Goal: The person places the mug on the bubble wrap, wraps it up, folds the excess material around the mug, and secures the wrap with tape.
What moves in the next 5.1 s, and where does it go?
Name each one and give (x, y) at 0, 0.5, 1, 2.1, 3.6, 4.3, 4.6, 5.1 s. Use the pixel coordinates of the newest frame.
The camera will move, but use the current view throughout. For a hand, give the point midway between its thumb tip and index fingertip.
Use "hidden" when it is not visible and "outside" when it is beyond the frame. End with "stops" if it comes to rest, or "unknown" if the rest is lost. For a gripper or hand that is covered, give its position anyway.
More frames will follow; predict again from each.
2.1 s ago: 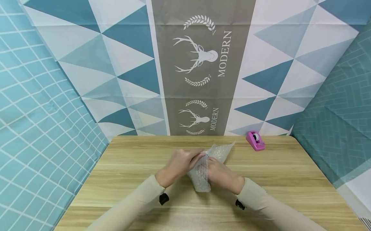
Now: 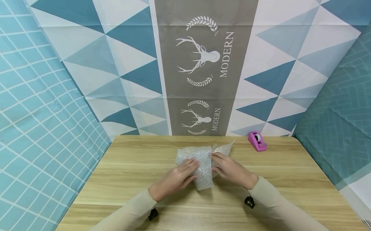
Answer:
right hand: (207, 164) (207, 165) (207, 164) (207, 163) (208, 164) (212, 159) (215, 154) (223, 142)

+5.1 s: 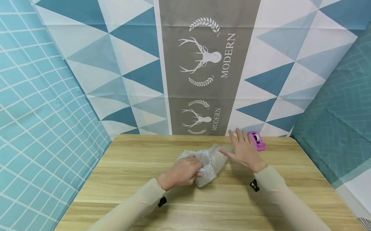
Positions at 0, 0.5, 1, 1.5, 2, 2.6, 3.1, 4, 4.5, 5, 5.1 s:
right hand: (223, 142) (226, 134) (225, 133) (227, 136) (228, 148) (228, 146) (226, 142) (223, 139) (218, 140) (213, 142) (212, 142)

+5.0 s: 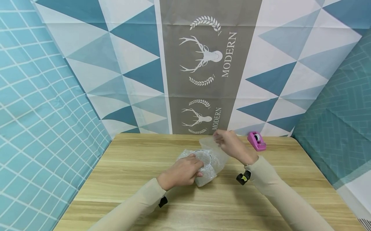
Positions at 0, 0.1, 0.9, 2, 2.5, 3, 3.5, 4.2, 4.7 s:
right hand: (214, 142) (213, 142) (206, 146) (199, 151) (204, 155) (204, 155) (208, 154) (204, 153) (203, 156)

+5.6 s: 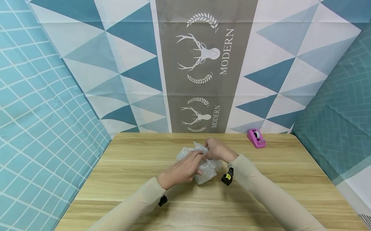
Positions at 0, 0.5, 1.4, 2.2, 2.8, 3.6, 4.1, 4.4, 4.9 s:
right hand: (203, 156) (203, 155) (202, 155) (204, 157) (204, 156) (203, 152) (211, 155) (219, 153) (233, 146)

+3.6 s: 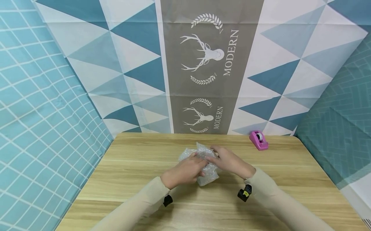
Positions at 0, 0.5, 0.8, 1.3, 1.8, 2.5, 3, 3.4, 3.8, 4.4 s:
right hand: (206, 153) (213, 156) (221, 154) (236, 148) (246, 145) (252, 144) (254, 139) (259, 142) (260, 144) (258, 146)

